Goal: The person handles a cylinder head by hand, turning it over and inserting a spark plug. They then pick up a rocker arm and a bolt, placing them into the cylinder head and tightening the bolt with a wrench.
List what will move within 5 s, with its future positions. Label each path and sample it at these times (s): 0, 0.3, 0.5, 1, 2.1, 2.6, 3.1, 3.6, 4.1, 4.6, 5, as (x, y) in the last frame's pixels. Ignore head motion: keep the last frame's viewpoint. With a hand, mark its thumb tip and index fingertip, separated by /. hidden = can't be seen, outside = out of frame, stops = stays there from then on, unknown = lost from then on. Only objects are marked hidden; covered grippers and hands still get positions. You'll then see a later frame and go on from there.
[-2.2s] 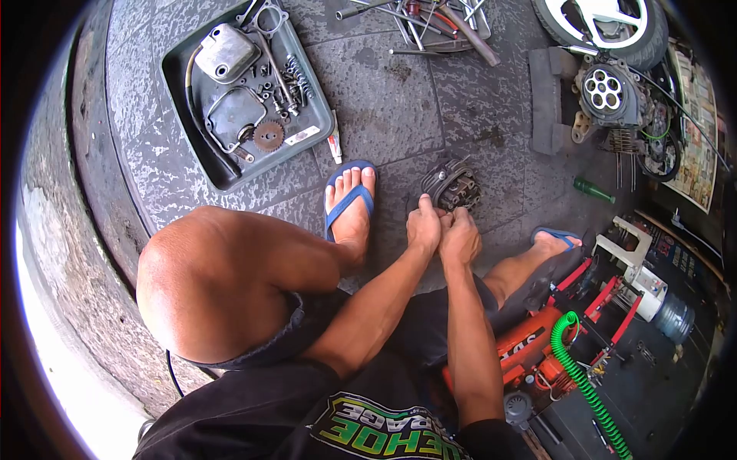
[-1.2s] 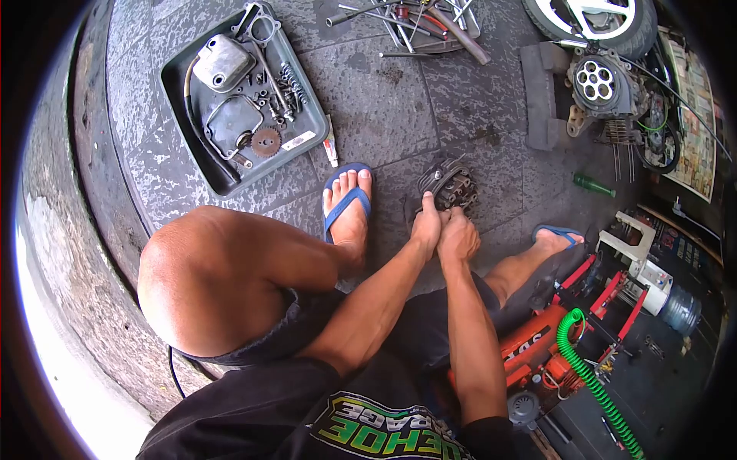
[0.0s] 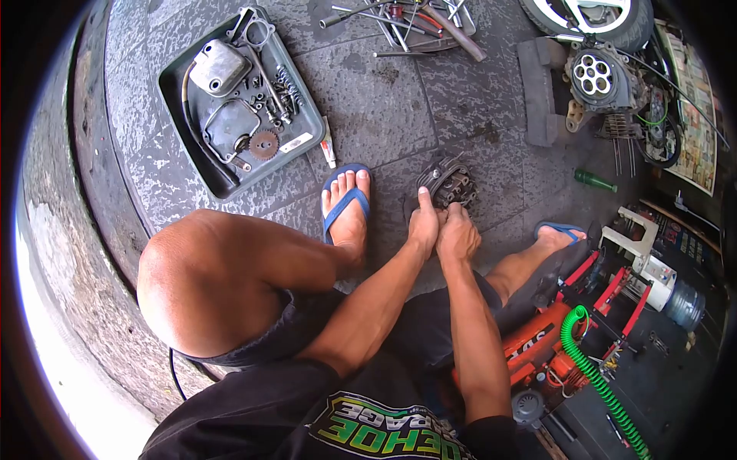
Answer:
dark finned cylinder head: (447, 184) (446, 184) (447, 184) (447, 186) (446, 186) (446, 186) (464, 178) (486, 173) (494, 167) (488, 164) (492, 179)
left hand: (420, 186)/(446, 212) (417, 186)/(441, 211) (415, 184)/(436, 211) (412, 187)/(442, 211) (404, 192)/(431, 211) (410, 187)/(410, 193) (457, 181)/(437, 179) (483, 153)/(465, 169) (497, 148)/(467, 158) (492, 142)/(464, 147) (493, 151)/(465, 157)
right hand: (444, 208)/(453, 211) (446, 207)/(449, 213) (448, 205)/(449, 213) (449, 214)/(453, 212) (440, 206)/(445, 211) (441, 209)/(447, 211) (490, 193)/(478, 192) (499, 189)/(498, 179) (513, 179)/(506, 172) (512, 178)/(502, 173) (519, 197)/(494, 187)

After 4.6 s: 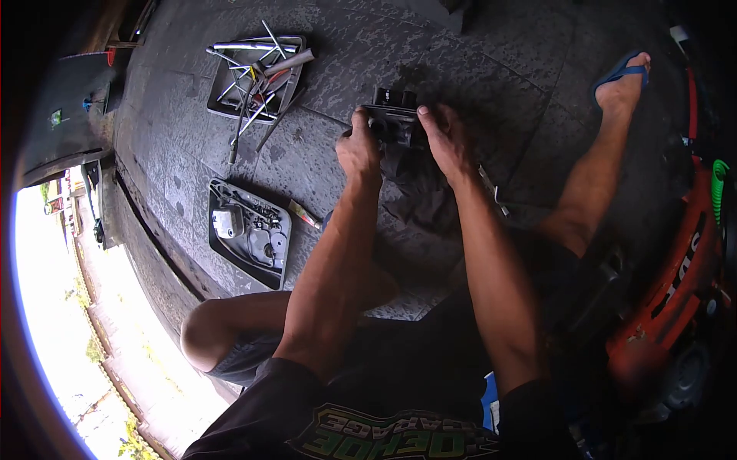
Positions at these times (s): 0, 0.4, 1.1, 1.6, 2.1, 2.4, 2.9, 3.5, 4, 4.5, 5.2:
dark finned cylinder head: (394, 118) (395, 133) (399, 194) (396, 192) (395, 191) (388, 194) (392, 195) (403, 192) stops
long thin steel bolt: hidden hidden (426, 196) (415, 188) (427, 188) (426, 187) (425, 186) (423, 185) (417, 181) stops
left hand: (359, 106)/(368, 128) (356, 116)/(368, 138) (384, 164)/(386, 154) (389, 161)/(387, 156) (376, 162)/(383, 159) (366, 166)/(379, 168) (368, 169)/(380, 168) (383, 164)/(385, 161) stops
right hand: (425, 102)/(435, 102) (425, 120)/(417, 132) (426, 194)/(434, 181) (421, 186)/(420, 173) (429, 182)/(428, 177) (420, 200)/(419, 198) (418, 200)/(418, 201) (428, 184)/(427, 173) (425, 178)/(421, 169) (427, 176)/(426, 169) (426, 172)/(427, 165)

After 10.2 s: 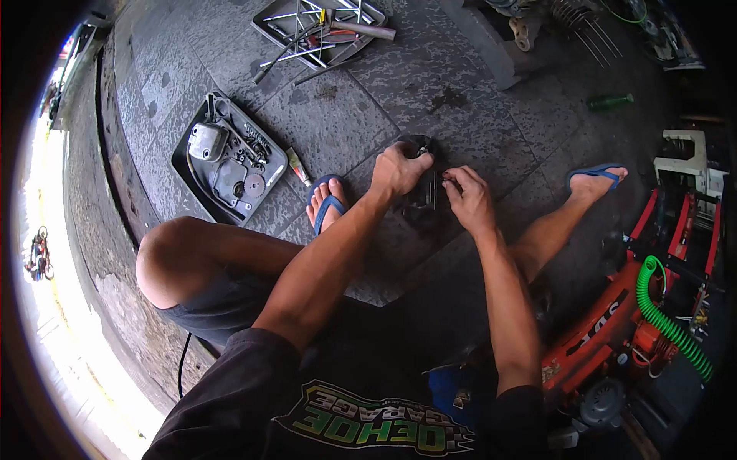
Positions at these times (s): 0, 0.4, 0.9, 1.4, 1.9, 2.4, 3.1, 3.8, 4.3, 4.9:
dark finned cylinder head: (419, 182) (420, 182) (420, 181) (419, 182) (419, 181) (417, 180) (400, 190) (395, 185) (432, 183) (427, 214)
left hand: (429, 155)/(410, 148) (429, 154)/(409, 147) (429, 154)/(409, 148) (427, 155)/(408, 148) (426, 155)/(410, 149) (424, 154)/(406, 148) (410, 148)/(393, 157) (402, 160)/(388, 145) (432, 177)/(432, 146) (436, 194)/(426, 183)
right hand: (450, 178)/(450, 171) (453, 183)/(454, 172) (451, 179)/(453, 171) (452, 177)/(451, 176) (456, 179)/(456, 172) (446, 181)/(447, 172) (434, 211)/(443, 213) (437, 196)/(434, 191) (473, 187)/(446, 179) (446, 217)/(441, 212)

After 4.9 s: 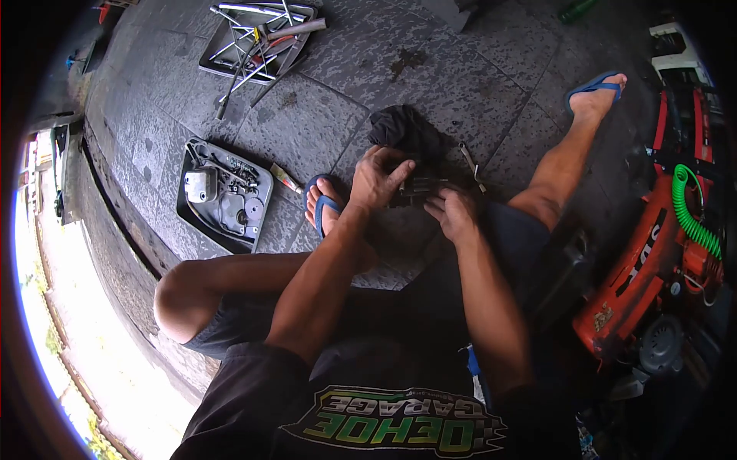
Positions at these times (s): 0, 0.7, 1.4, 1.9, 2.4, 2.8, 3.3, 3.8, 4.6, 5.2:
dark finned cylinder head: (417, 184) (406, 156) (400, 148) (398, 139) (395, 128) (390, 117) stops
T-handle socket wrench: (479, 182) (479, 182) (479, 182) (479, 182) (479, 182) (478, 170) (415, 175) (402, 162) stops
left hand: (414, 162)/(403, 154) (399, 120)/(390, 127) (403, 119)/(390, 122) (402, 101)/(387, 110) (400, 85)/(386, 96) (395, 74)/(383, 87) stops
right hand: (442, 181)/(436, 177) (423, 169)/(421, 165) (422, 161)/(417, 161) (419, 153)/(416, 158) (445, 149)/(449, 150) (475, 172)/(483, 173) (440, 146)/(426, 156) (427, 142)/(419, 147) (429, 144)/(421, 148) (425, 137)/(417, 144)

